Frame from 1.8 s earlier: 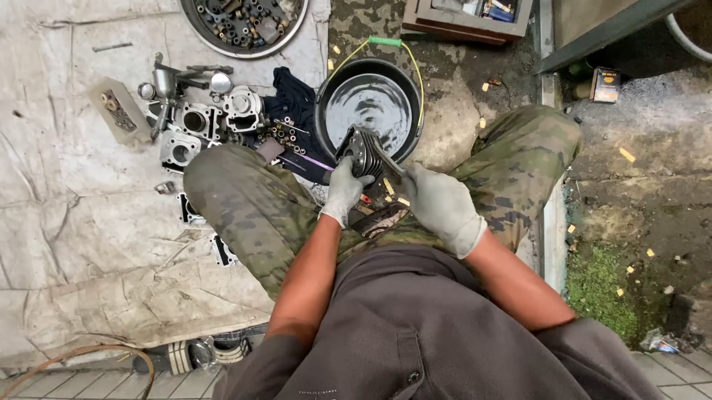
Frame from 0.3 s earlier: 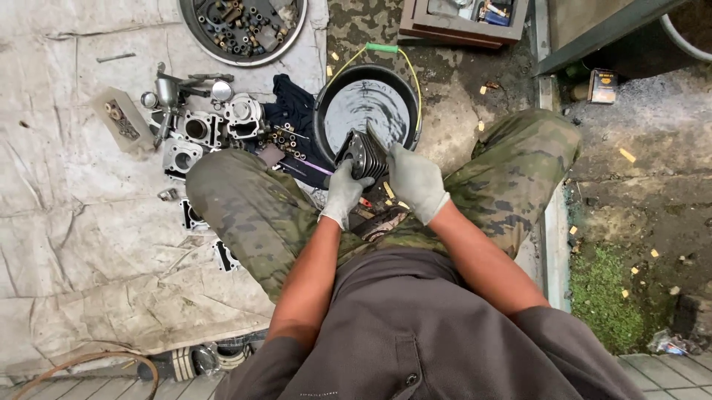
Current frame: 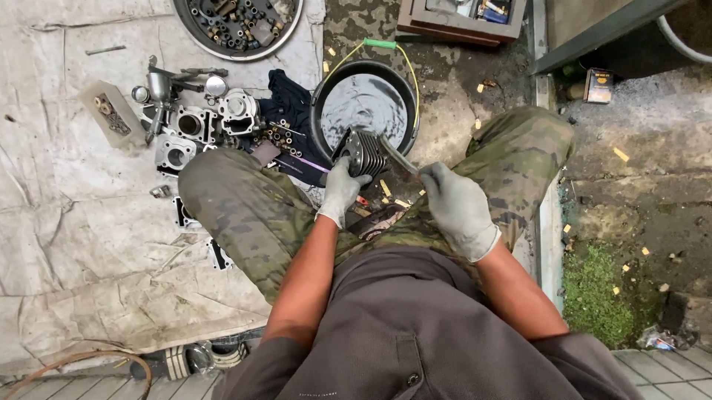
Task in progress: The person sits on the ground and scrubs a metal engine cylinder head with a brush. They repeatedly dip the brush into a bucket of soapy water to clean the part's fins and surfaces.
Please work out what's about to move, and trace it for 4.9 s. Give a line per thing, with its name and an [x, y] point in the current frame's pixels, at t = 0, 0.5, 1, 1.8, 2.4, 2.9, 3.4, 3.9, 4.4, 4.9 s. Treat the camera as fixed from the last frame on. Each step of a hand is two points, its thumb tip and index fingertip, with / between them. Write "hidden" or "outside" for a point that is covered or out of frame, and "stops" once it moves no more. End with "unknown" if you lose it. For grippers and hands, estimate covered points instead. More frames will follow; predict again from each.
wire brush with orange handle: [403, 161] [391, 167] [396, 156] [382, 123] [389, 140] [395, 162] [387, 164] [400, 159] [394, 159] [378, 154]
right hand: [422, 177]/[425, 175] [403, 182]/[407, 181] [413, 172]/[414, 170] [391, 133]/[393, 130] [398, 145]/[399, 144] [413, 179]/[411, 172] [402, 191]/[401, 181] [421, 178]/[416, 169] [409, 176]/[407, 170] [387, 175]/[385, 169]

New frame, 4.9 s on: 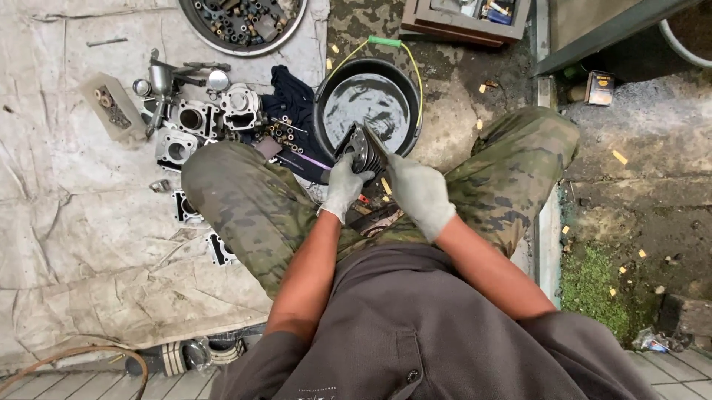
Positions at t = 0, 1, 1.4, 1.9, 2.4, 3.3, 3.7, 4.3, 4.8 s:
right hand: [390, 171]/[388, 164] [400, 185]/[403, 180] [398, 177]/[400, 174] [402, 185]/[405, 182] [393, 175]/[395, 170] [387, 158]/[390, 153] [390, 153]/[388, 148] [403, 179]/[400, 170] [396, 168]/[398, 164]

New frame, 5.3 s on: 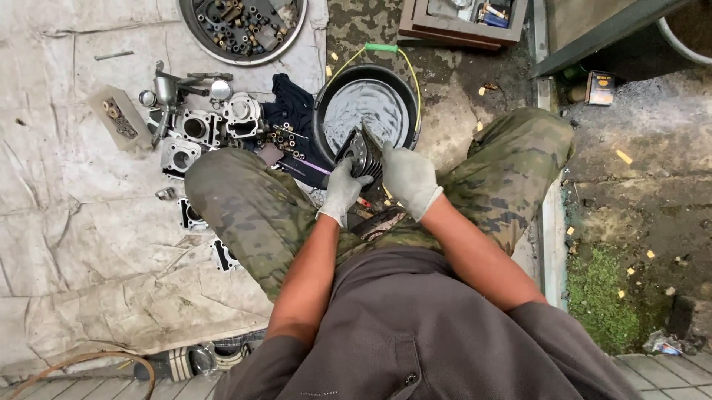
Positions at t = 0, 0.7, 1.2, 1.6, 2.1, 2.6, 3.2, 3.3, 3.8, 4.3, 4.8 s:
wire brush with orange handle: [376, 143] [378, 150] [376, 138] [375, 138] [385, 136] [383, 147] [378, 149] [382, 155] [374, 143] [377, 141] [388, 153]
right hand: [387, 161]/[387, 154] [388, 171]/[389, 164] [388, 153]/[387, 147] [386, 153]/[386, 148] [397, 153]/[396, 148] [401, 169]/[395, 154] [396, 172]/[390, 166] [403, 182]/[394, 173] [391, 168]/[385, 163] [390, 162]/[388, 158] [406, 179]/[406, 169]

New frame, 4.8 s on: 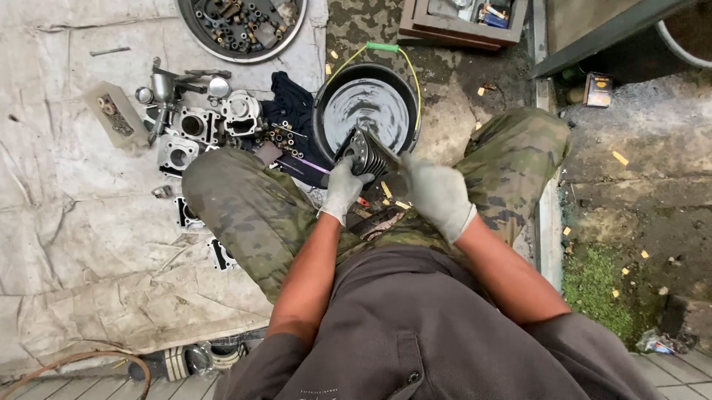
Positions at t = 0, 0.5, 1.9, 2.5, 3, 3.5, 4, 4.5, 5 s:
wire brush with orange handle: [388, 153] [386, 155] [388, 149] [390, 149] [387, 140] [412, 131] [388, 136] [379, 129] [384, 127]
left hand: [372, 176]/[360, 162] [371, 177]/[360, 162] [370, 177]/[359, 163] [371, 176]/[360, 161] [371, 176]/[359, 161] [363, 161]/[352, 157] [357, 165]/[350, 169] [356, 154]/[344, 163] [375, 181]/[356, 160]
right hand: [406, 180]/[406, 170] [409, 184]/[402, 172] [407, 177]/[401, 161] [407, 175]/[402, 163] [401, 163]/[395, 151] [412, 153]/[422, 138] [394, 161]/[400, 144] [369, 169]/[391, 136] [375, 160]/[393, 131]

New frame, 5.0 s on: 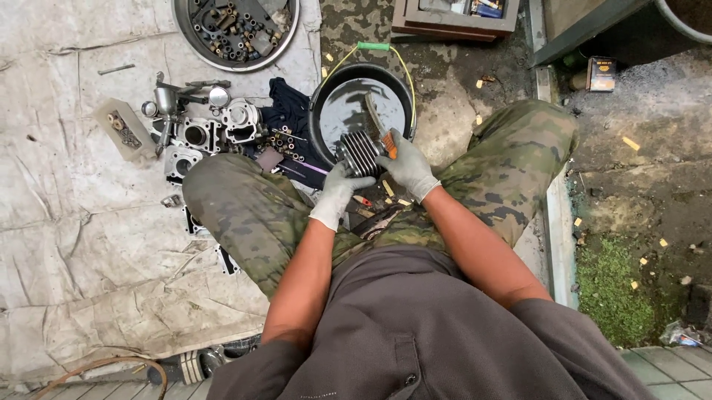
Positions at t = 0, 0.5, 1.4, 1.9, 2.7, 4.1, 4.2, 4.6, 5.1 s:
wire brush with orange handle: [379, 126] [387, 124] [426, 97] [605, 141] hidden [508, 147] [454, 155] [380, 149] [403, 166]
left hand: [374, 180]/[355, 160] [386, 174]/[363, 162] [368, 163]/[349, 159] [365, 163]/[336, 157] [364, 157]/[347, 156] stops
right hand: [371, 159]/[389, 129] [379, 154]/[395, 130] [432, 133]/[433, 118] [592, 182]/[581, 168] [507, 252]/[517, 252] [509, 177]/[519, 163] [464, 177]/[465, 157] [399, 175]/[393, 153] [438, 197]/[422, 179]

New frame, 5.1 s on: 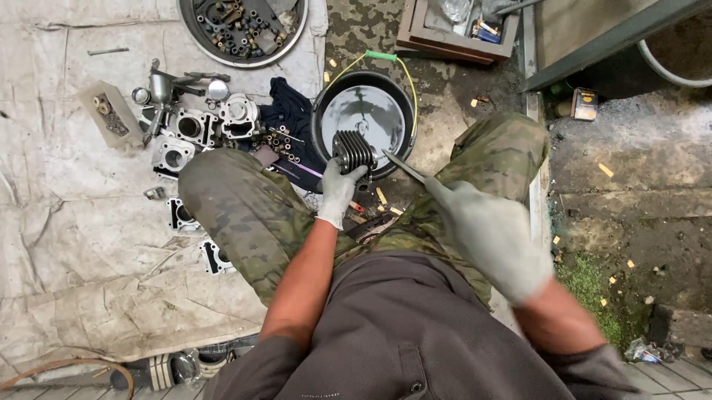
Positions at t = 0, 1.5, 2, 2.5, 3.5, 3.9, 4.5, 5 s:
wire brush with orange handle: [414, 173] [441, 255] [394, 162] [377, 146] [379, 150] [384, 156] [367, 144] [381, 155]
left hand: [365, 169]/[349, 162] [362, 159]/[352, 157] [364, 170]/[347, 163] [373, 175]/[354, 164] [373, 174]/[353, 162] [375, 180]/[357, 167] [369, 174]/[350, 167] [372, 180]/[356, 167]
right hand: [446, 205]/[431, 187] [535, 333]/[492, 258] [406, 184]/[404, 170] [383, 161]/[379, 153] [387, 172]/[384, 161] [394, 185]/[398, 181] [380, 168]/[382, 164] [389, 183]/[387, 169]

